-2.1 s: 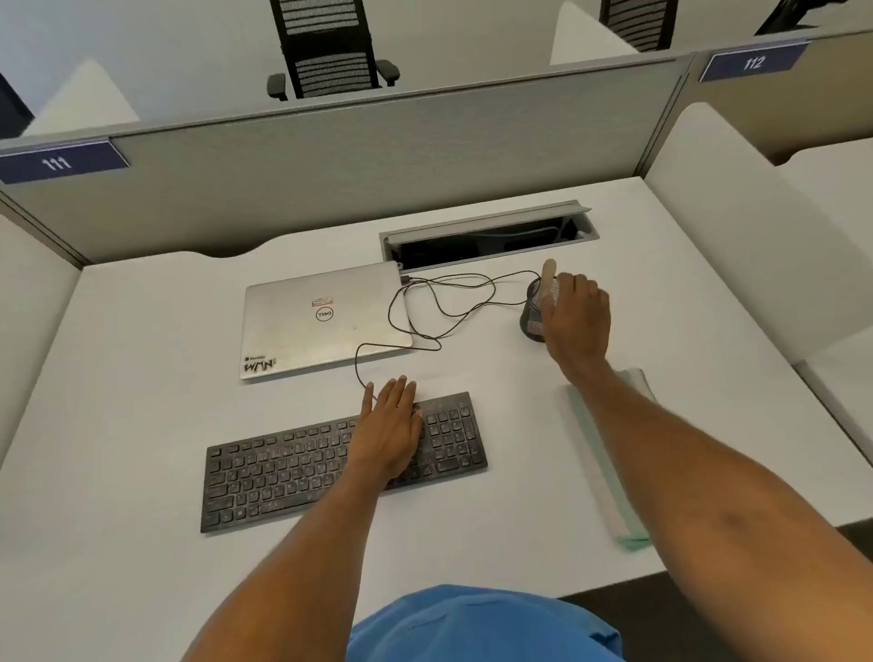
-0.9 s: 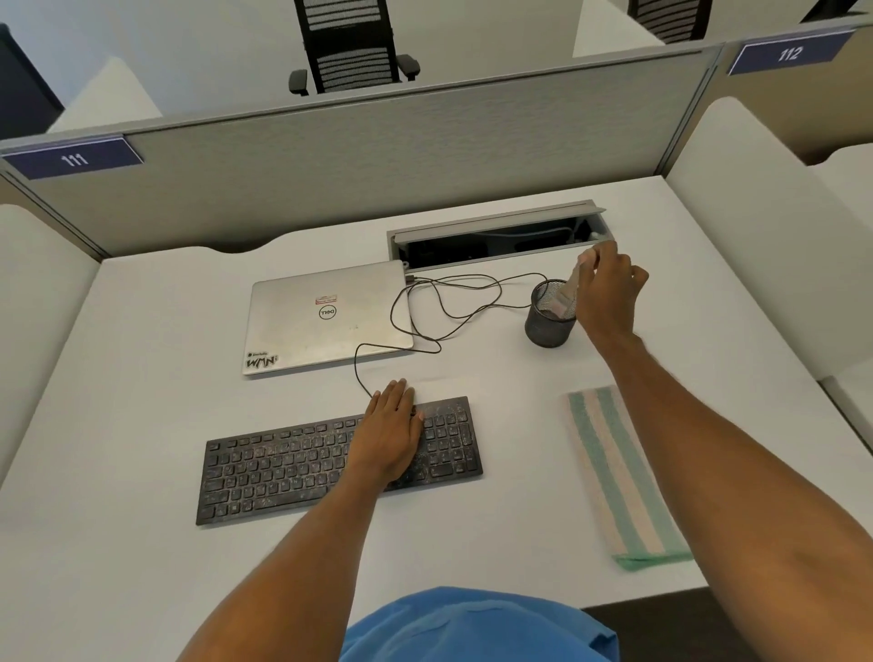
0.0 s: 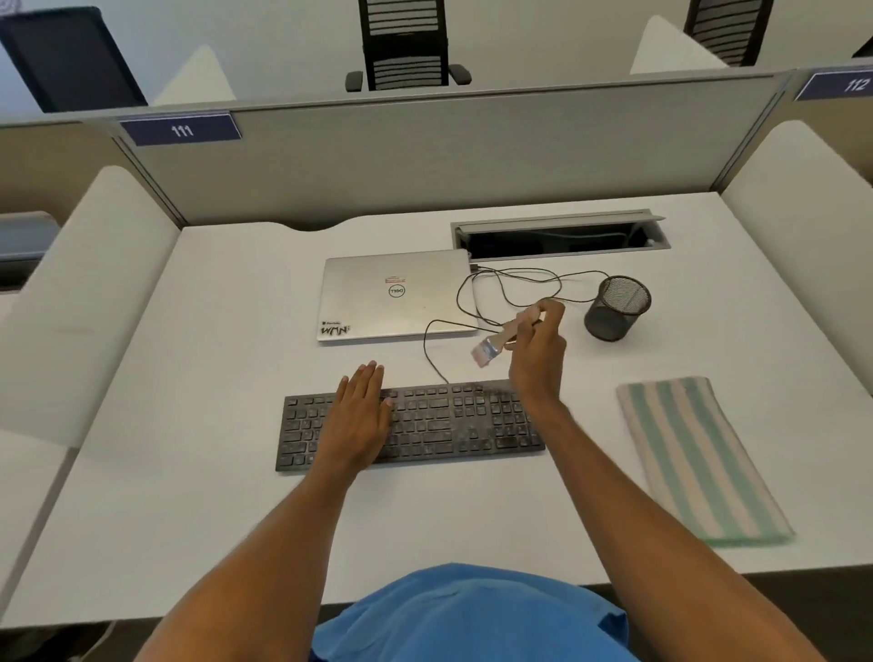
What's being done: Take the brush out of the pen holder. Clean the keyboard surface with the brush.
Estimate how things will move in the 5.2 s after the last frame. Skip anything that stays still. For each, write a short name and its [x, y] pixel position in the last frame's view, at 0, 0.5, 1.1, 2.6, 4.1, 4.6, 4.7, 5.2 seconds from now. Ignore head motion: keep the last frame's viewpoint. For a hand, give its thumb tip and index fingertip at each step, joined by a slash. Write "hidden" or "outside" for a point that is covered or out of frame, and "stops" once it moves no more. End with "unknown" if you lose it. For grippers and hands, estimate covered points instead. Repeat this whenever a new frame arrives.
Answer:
small wooden-handled brush: [503, 336] [391, 380] [311, 382] [278, 388] [264, 392] [268, 385] [273, 374] [267, 381]
left hand: [382, 398]/[375, 368] [271, 427]/[268, 400] [252, 457]/[250, 427] stops
right hand: [525, 321]/[529, 313] [416, 360]/[409, 346] [321, 371]/[316, 371] [292, 379]/[283, 383] [275, 377]/[273, 398] [282, 369]/[278, 390] [288, 367]/[285, 386] [280, 369]/[280, 387]

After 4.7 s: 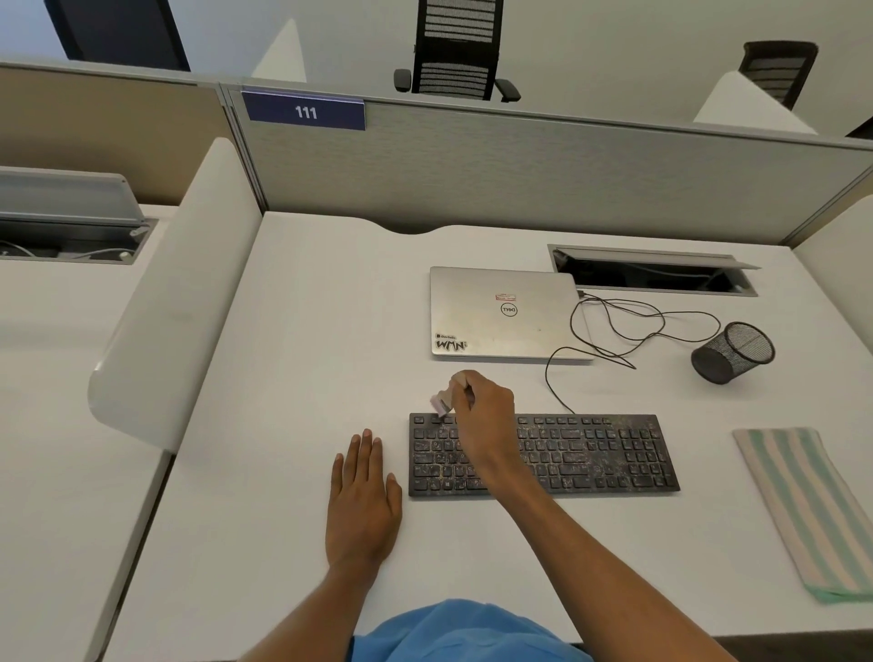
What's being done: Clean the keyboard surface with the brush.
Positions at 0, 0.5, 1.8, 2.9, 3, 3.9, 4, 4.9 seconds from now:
small wooden-handled brush: [447, 394] [444, 402] [451, 420] [439, 420] [432, 414] [430, 429] [423, 415] [415, 427]
right hand: [463, 388]/[462, 409] [460, 390]/[458, 410] [459, 400]/[465, 424] [450, 399]/[453, 424] [445, 398]/[451, 423] [440, 405]/[443, 427] [435, 399]/[440, 421] [425, 426]/[416, 432]

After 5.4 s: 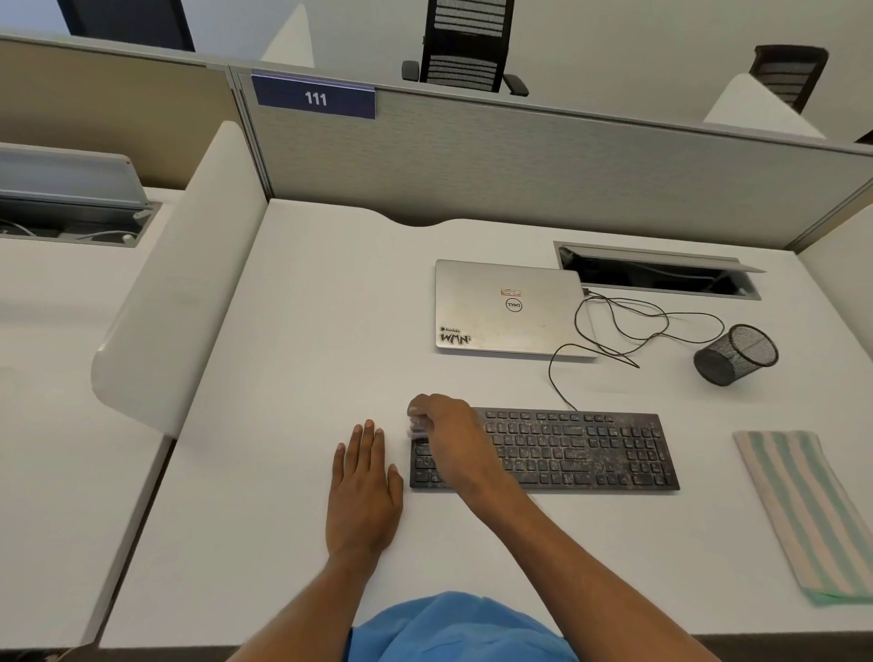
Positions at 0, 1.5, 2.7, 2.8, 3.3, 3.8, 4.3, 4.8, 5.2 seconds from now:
small wooden-handled brush: [419, 422] [449, 418] [446, 405] [443, 398] [451, 402] [439, 402] [423, 416] [425, 417] [432, 414]
right hand: [430, 425]/[413, 423] [458, 395]/[460, 415] [450, 389]/[455, 413] [448, 387]/[449, 409] [457, 392]/[453, 410] [438, 388]/[438, 410] [431, 399]/[434, 422] [433, 405]/[430, 425] [440, 398]/[439, 418]

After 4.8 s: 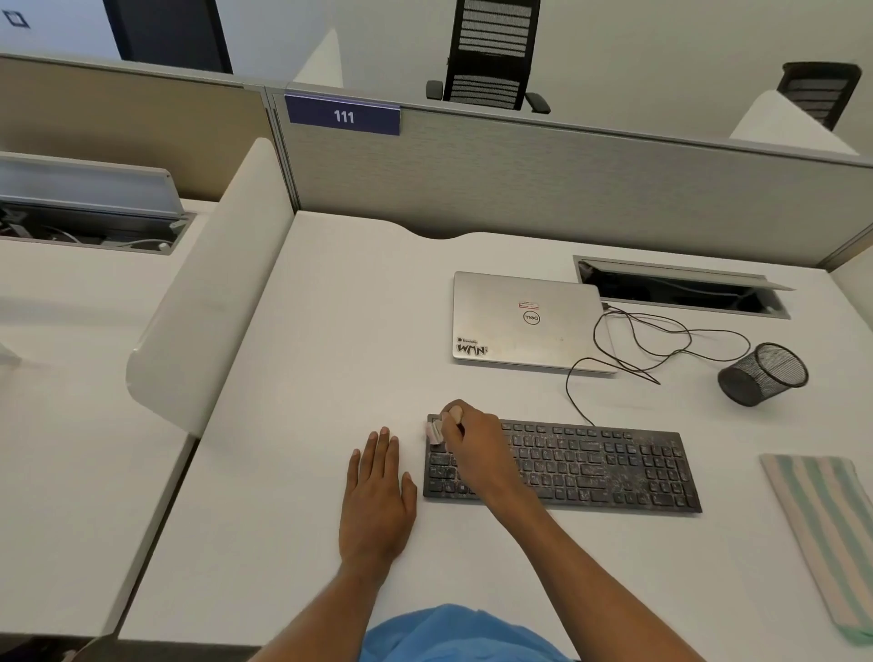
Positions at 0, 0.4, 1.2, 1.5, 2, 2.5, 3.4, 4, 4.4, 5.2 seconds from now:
small wooden-handled brush: [441, 426] [448, 423] [433, 426] [457, 429] [459, 433] [457, 431] [461, 412] [461, 421] [454, 424] [440, 455]
right hand: [449, 413]/[445, 434] [455, 407]/[454, 426] [445, 422]/[435, 434] [464, 423]/[455, 439] [464, 424]/[454, 436] [463, 425]/[454, 438] [466, 398]/[467, 422] [473, 409]/[475, 437] [463, 410]/[466, 436] [444, 429]/[452, 458]

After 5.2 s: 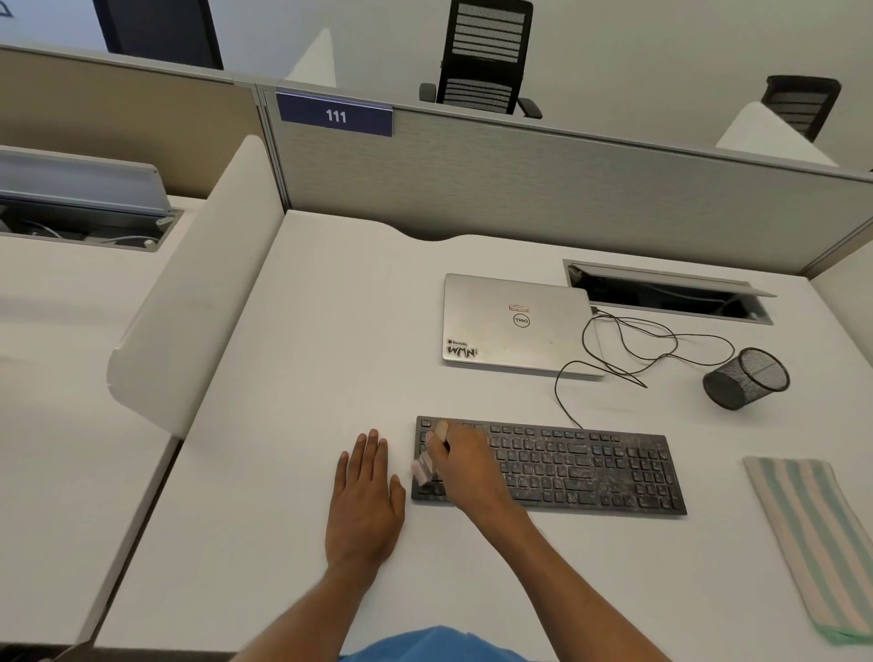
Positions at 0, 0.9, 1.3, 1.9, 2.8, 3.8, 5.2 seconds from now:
small wooden-handled brush: [428, 457] [436, 437] [433, 444] [444, 444] [441, 427] [453, 424] [448, 430]
right hand: [433, 431]/[441, 460] [438, 425]/[436, 444] [440, 437]/[429, 447] [449, 435]/[437, 446] [445, 412]/[449, 437] [459, 411]/[466, 437] [460, 416]/[463, 444]

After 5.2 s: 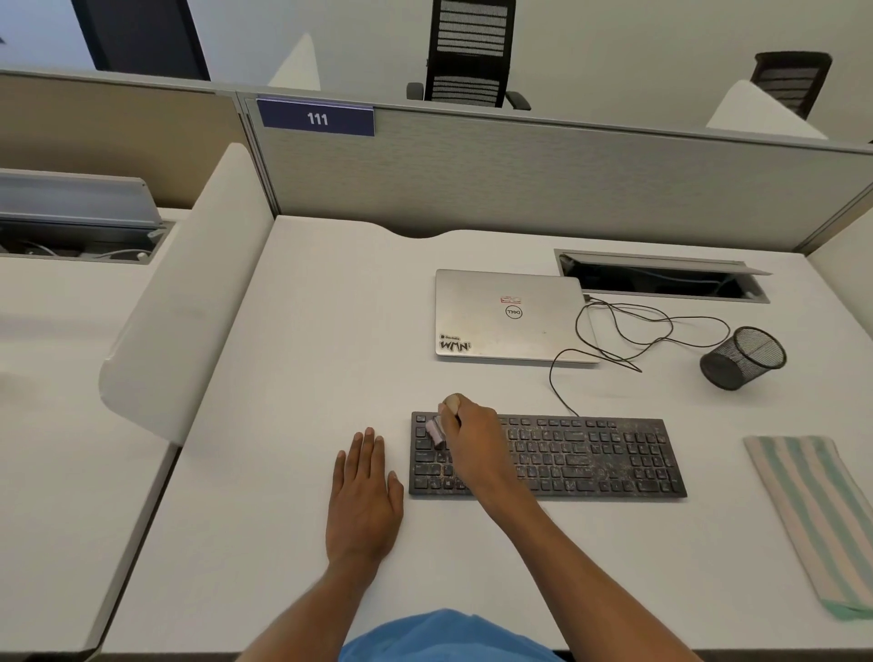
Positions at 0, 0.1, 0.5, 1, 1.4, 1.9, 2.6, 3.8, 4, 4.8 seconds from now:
small wooden-handled brush: [439, 423] [438, 428] [471, 414] [460, 422] [455, 412] [454, 413] [454, 421] [455, 426] [430, 427] [435, 432]
right hand: [450, 409]/[455, 436] [446, 415]/[451, 440] [476, 401]/[474, 422] [459, 409]/[460, 428] [462, 395]/[464, 420] [458, 394]/[465, 421] [460, 391]/[462, 416] [459, 397]/[464, 422] [433, 413]/[428, 432] [438, 413]/[443, 437]

